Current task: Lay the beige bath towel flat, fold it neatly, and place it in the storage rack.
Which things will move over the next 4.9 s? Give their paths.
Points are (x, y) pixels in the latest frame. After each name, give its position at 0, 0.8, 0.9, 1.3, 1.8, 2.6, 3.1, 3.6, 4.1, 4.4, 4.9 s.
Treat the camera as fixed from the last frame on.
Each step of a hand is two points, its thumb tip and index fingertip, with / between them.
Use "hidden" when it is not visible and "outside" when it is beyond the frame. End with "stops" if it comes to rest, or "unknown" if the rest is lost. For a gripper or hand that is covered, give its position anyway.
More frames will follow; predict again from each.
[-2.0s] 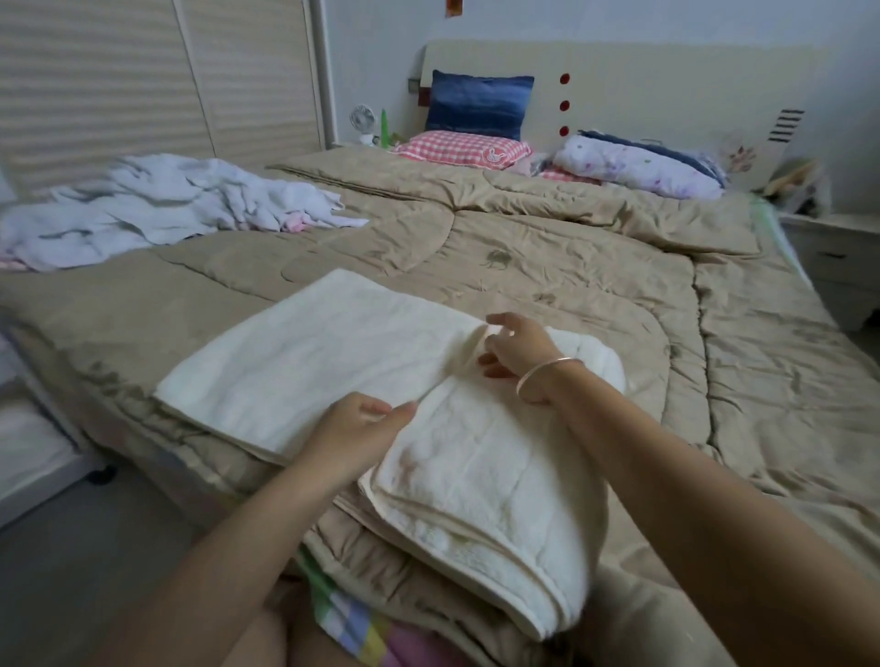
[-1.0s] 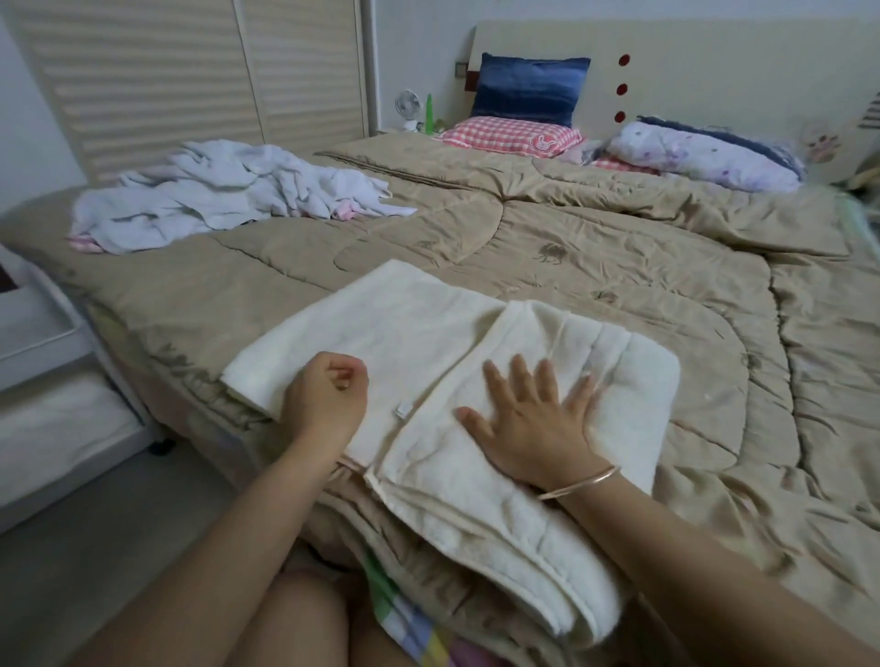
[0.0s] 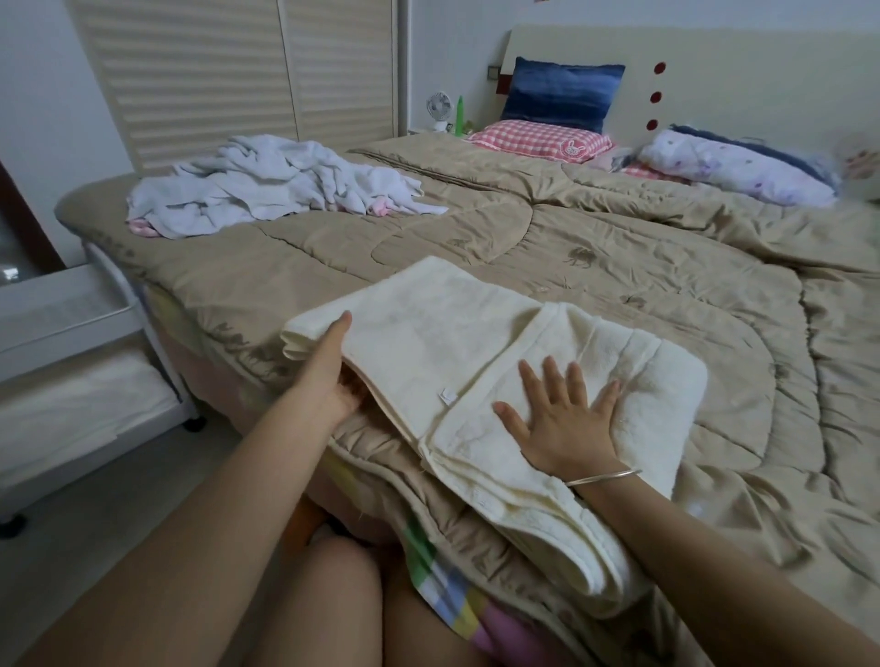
beige bath towel: (488, 399) (582, 427) (587, 428) (597, 443) (594, 451) (564, 421) (559, 417) (344, 347) (76, 425) (76, 418) (66, 399)
left hand: (362, 315)/(371, 337) (571, 500)/(582, 482) (571, 525)/(593, 501) (654, 460)/(619, 377) (668, 491)/(621, 392) (507, 360)/(466, 359) (460, 367)/(461, 387) (220, 356)/(228, 373) (7, 432)/outside (26, 436)/outside outside
right hand: (499, 400)/(526, 357) (695, 295)/(652, 321) (635, 297)/(663, 309) (713, 371)/(735, 381) (570, 341)/(584, 309) (640, 343)/(668, 367) (703, 384)/(691, 394) (478, 295)/(466, 305) (119, 369)/(152, 356) (136, 381)/(148, 387) (137, 365)/(130, 366)

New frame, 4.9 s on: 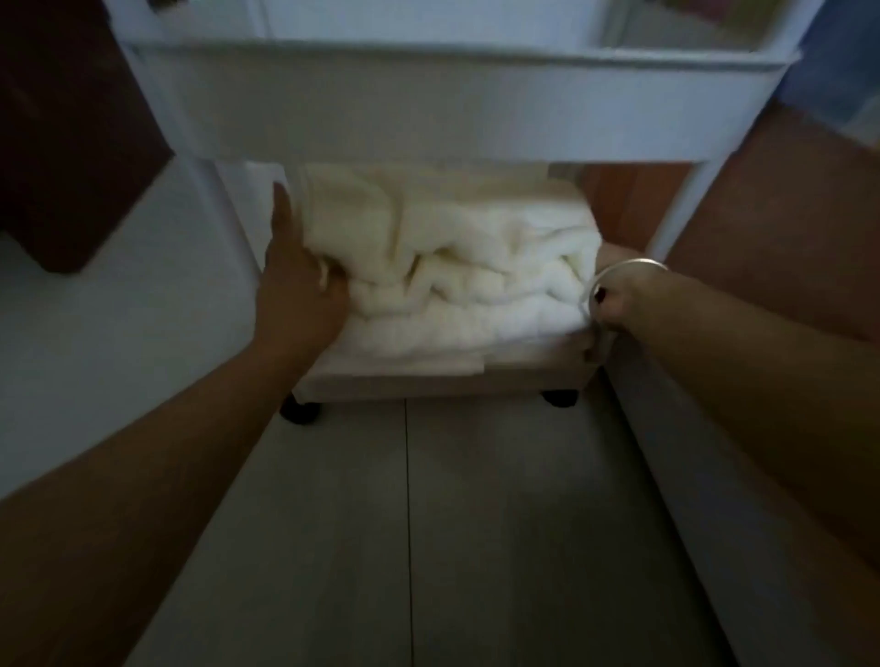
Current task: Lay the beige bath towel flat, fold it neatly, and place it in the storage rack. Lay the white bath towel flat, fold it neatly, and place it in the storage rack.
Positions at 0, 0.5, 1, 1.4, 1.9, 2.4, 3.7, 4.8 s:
left hand: (342, 249)/(277, 185) (444, 332)/(425, 261) (463, 316)/(474, 317) unknown
right hand: (567, 253)/(556, 250) (448, 282)/(465, 229) (530, 349)/(508, 267) unknown

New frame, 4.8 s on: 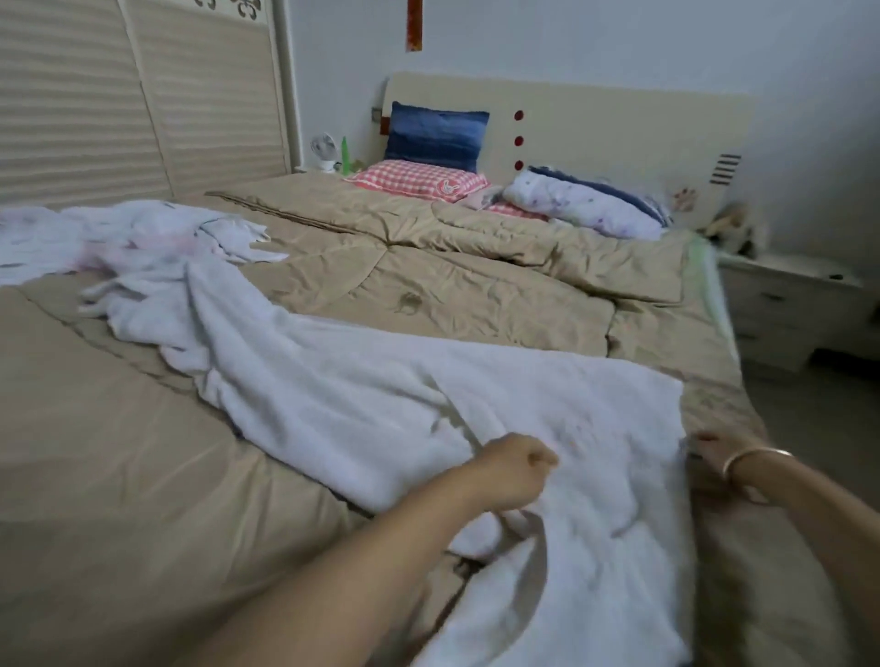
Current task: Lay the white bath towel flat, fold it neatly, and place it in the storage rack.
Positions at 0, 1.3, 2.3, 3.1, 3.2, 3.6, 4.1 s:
white bath towel: (440, 419) (436, 454) (312, 549) (370, 513) (370, 513) (416, 442) (435, 429)
left hand: (544, 462)/(557, 458) (410, 545)/(433, 574) outside (411, 467)/(421, 461) (447, 431)/(460, 417) (458, 361)/(462, 335) (443, 335)/(446, 334)
right hand: (699, 433)/(696, 447) (579, 537)/(610, 513) outside (624, 506)/(614, 492) (613, 468)/(608, 449) (612, 415)/(619, 391) (611, 393)/(610, 389)

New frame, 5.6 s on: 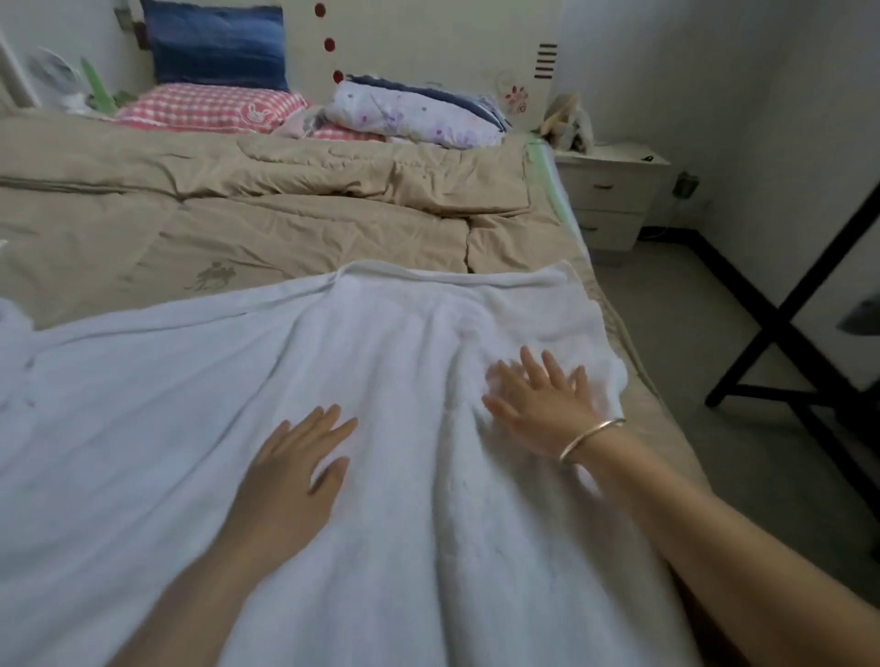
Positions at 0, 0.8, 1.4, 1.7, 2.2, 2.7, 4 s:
white bath towel: (309, 440) outside outside outside outside outside (305, 460)
left hand: (342, 454)/(358, 417) outside unknown
right hand: (485, 391)/(498, 353) outside outside outside outside (664, 528)/(660, 518) (599, 329)/(614, 330)

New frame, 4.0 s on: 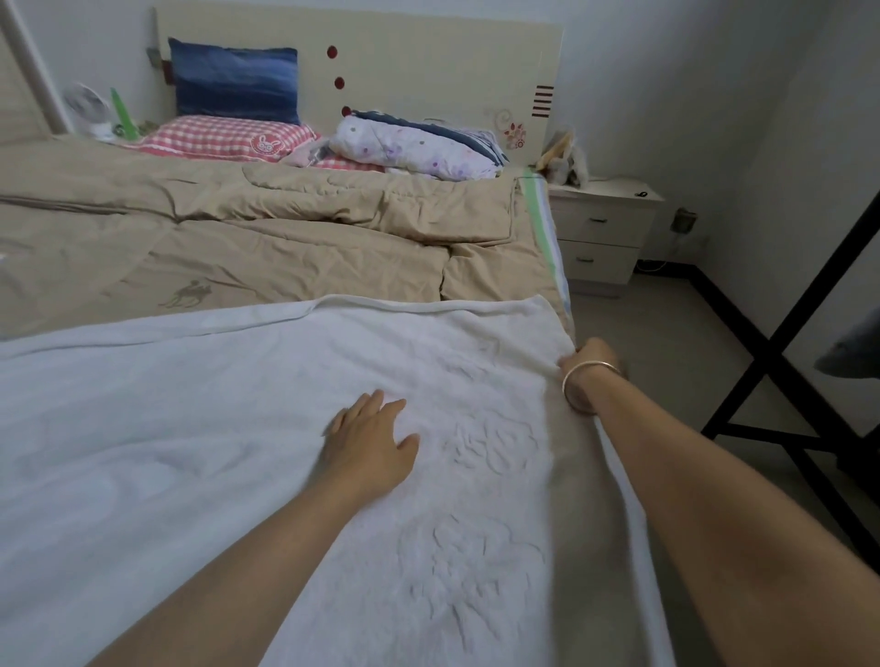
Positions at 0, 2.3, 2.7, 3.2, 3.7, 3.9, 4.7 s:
white bath towel: (234, 474) outside outside (90, 451) (190, 339) (214, 336) (32, 417)
left hand: (416, 426)/(400, 389) outside outside outside (94, 252)/(81, 213) (131, 288)/(148, 262) outside
right hand: (560, 357)/(577, 358) outside outside (242, 322)/(247, 317) (278, 253)/(285, 249) (269, 291)/(293, 275) outside/(19, 371)

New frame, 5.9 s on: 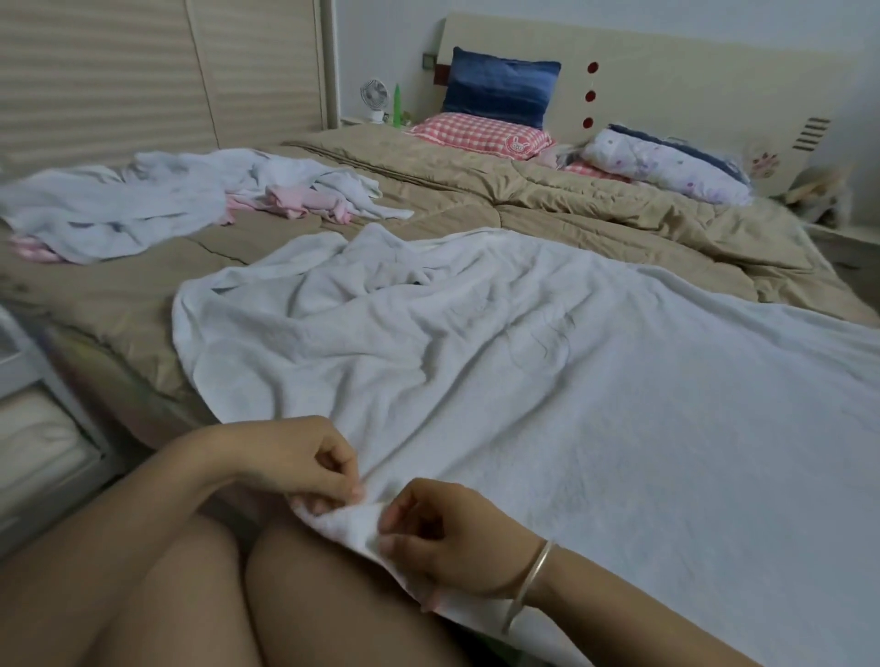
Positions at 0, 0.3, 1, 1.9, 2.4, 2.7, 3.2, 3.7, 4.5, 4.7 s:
white bath towel: (577, 419) (537, 387) (446, 317) (300, 256) (315, 278) (298, 258) (313, 279) (259, 250) (278, 261) (335, 278)
left hand: (370, 491)/(352, 503) (300, 343)/(304, 356) (334, 280)/(297, 241) (89, 228)/(41, 214) (221, 258)/(197, 221) (200, 183)/(193, 189) (215, 244)/(212, 233) (95, 264)/(32, 214) (52, 177)/(38, 196) (161, 174)/(143, 173)
right hand: (375, 538)/(388, 527) (396, 364)/(392, 367) (337, 269)/(382, 274) (303, 172)/(325, 138) (327, 238)/(327, 217) (346, 159)/(348, 158) (313, 221)/(328, 204) (218, 214)/(199, 186) (290, 204)/(286, 200) (362, 226)/(349, 217)

